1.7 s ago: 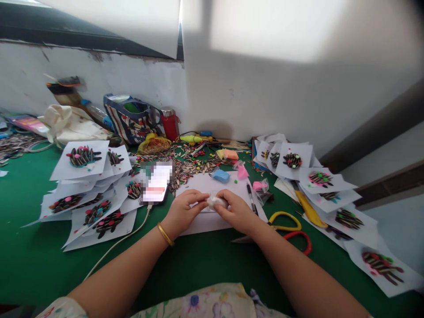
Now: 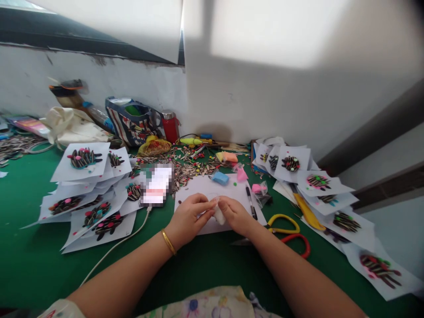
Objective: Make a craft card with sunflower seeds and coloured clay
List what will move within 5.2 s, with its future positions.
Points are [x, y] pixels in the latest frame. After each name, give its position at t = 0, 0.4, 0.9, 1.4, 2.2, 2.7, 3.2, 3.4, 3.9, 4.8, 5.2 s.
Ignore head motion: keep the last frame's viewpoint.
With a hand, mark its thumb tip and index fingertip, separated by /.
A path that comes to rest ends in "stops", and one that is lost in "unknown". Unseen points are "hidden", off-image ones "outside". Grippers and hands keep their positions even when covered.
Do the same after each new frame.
white clay in plastic wrap: [219, 214] [220, 210] [220, 211] [218, 211] [240, 195] [239, 194] [240, 195] [241, 192] [244, 196] stops
pink clay in plastic bag: [241, 174] [241, 174] [241, 174] [241, 174] [241, 174] [241, 174] [241, 174] [241, 174] [241, 174] [220, 181] [218, 190]
left hand: [213, 212]/[219, 204] [210, 210]/[215, 204] [212, 211]/[218, 203] [212, 209]/[214, 208] [205, 211]/[206, 192] [204, 211]/[208, 202] [203, 211]/[207, 198] [203, 211]/[207, 198] [203, 210]/[206, 196] [205, 193]/[207, 185] [213, 192]/[213, 187]
right hand: [219, 200]/[211, 209] [224, 196]/[212, 200] [223, 196]/[211, 200] [211, 215]/[207, 202] [242, 197]/[241, 190] [238, 197]/[238, 187] [239, 196]/[238, 187] [239, 190]/[239, 184] [249, 176]/[248, 176] [219, 188]/[218, 178] [219, 193]/[215, 189]

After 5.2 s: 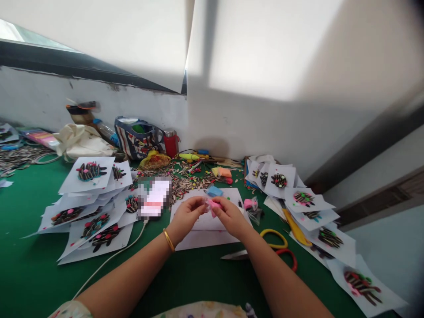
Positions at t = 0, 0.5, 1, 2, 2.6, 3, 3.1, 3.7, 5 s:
pink clay in plastic bag: [213, 205] [213, 208] [210, 210] [207, 218] [209, 218] [210, 215] [210, 215] [210, 206] [229, 190]
left hand: [208, 206]/[208, 202] [203, 209]/[206, 207] [202, 213]/[200, 213] [205, 218]/[208, 217] [205, 217]/[208, 213] [203, 213]/[206, 211] [204, 215]/[209, 214] [196, 203]/[199, 199] [202, 208]/[202, 200]
right hand: [214, 207]/[210, 203] [211, 211]/[209, 208] [210, 211]/[208, 213] [209, 218]/[211, 226] [210, 214]/[208, 221] [213, 209]/[212, 211] [212, 210]/[211, 212] [207, 216]/[209, 196] [232, 195]/[230, 189]

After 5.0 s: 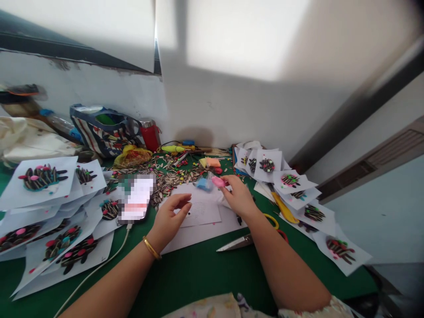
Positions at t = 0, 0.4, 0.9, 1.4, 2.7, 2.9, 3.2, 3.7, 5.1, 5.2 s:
pink clay in plastic bag: [218, 182] [197, 208] [208, 195] [230, 182] stops
pink clay in plastic bag: [241, 193] [241, 193] [241, 193] hidden [200, 206] [198, 213] [199, 211] [199, 209] [199, 206] [199, 205]
left hand: [191, 205]/[191, 196] [191, 205]/[194, 201] [191, 205]/[193, 196] [191, 206]/[193, 197] [189, 205]/[191, 198] [190, 206]/[186, 198] [190, 206]/[184, 205] [188, 206]/[187, 207] [194, 208]/[194, 205] [195, 210]/[194, 204]
right hand: [222, 187]/[219, 180] [195, 216]/[193, 199] [212, 200]/[206, 189] [234, 182]/[236, 175] [198, 214]/[194, 201] [199, 218]/[196, 207] [202, 213]/[197, 209] [198, 219]/[194, 208] [203, 208]/[201, 211] [204, 207]/[202, 211]

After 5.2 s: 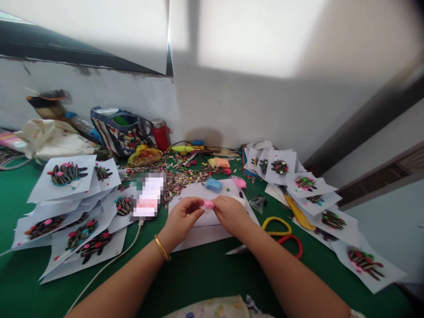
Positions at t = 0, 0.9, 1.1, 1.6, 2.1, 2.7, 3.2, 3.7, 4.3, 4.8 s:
pink clay in plastic bag: [209, 205] [208, 210] [207, 206] [205, 206] [205, 204] [206, 207] [206, 209] [205, 210] [202, 205] [187, 194]
left hand: [204, 210]/[204, 203] [205, 215]/[206, 208] [203, 209]/[203, 204] [202, 211]/[204, 209] [200, 208]/[200, 210] [202, 208]/[204, 204] [205, 212]/[206, 207] [207, 213]/[206, 207] [203, 207]/[202, 205] [189, 194]/[188, 192]
right hand: [213, 206]/[211, 211] [206, 215]/[207, 217] [205, 216]/[207, 212] [206, 211]/[207, 215] [207, 209]/[212, 214] [209, 208]/[212, 215] [207, 211]/[208, 215] [208, 213]/[212, 216] [208, 209]/[214, 216] [210, 207]/[214, 211]

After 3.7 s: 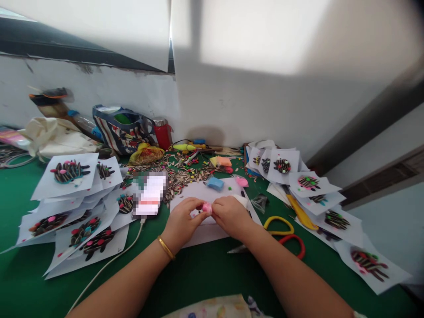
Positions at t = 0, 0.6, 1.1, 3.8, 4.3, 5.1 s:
pink clay in plastic bag: [207, 208] [204, 203] [189, 192] [247, 194] stops
left hand: [209, 211]/[208, 206] [205, 205]/[203, 204] [191, 193]/[190, 190] [197, 215]/[198, 194] [210, 218]/[210, 198] [204, 210]/[211, 201]

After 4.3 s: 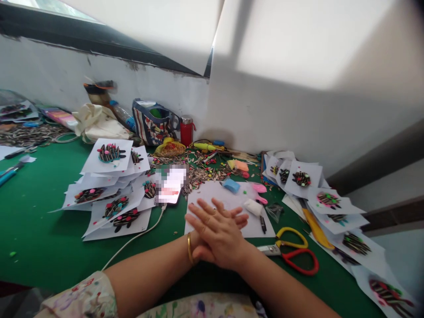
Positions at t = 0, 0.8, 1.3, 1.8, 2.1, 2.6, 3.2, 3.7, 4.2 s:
left hand: [232, 213]/[231, 195] [227, 205]/[232, 198] [233, 207]/[235, 199] [233, 207]/[230, 209] [232, 212]/[229, 199] [229, 205]/[228, 207] [232, 209]/[230, 212] [232, 210]/[236, 206] [232, 207]/[233, 206]
right hand: [194, 255]/[186, 218] [227, 209]/[229, 185] [228, 213]/[224, 204] [229, 213]/[225, 205] [233, 208]/[230, 203] [226, 216]/[229, 195] [225, 218]/[225, 199] [226, 215]/[222, 208] [229, 210]/[228, 212]

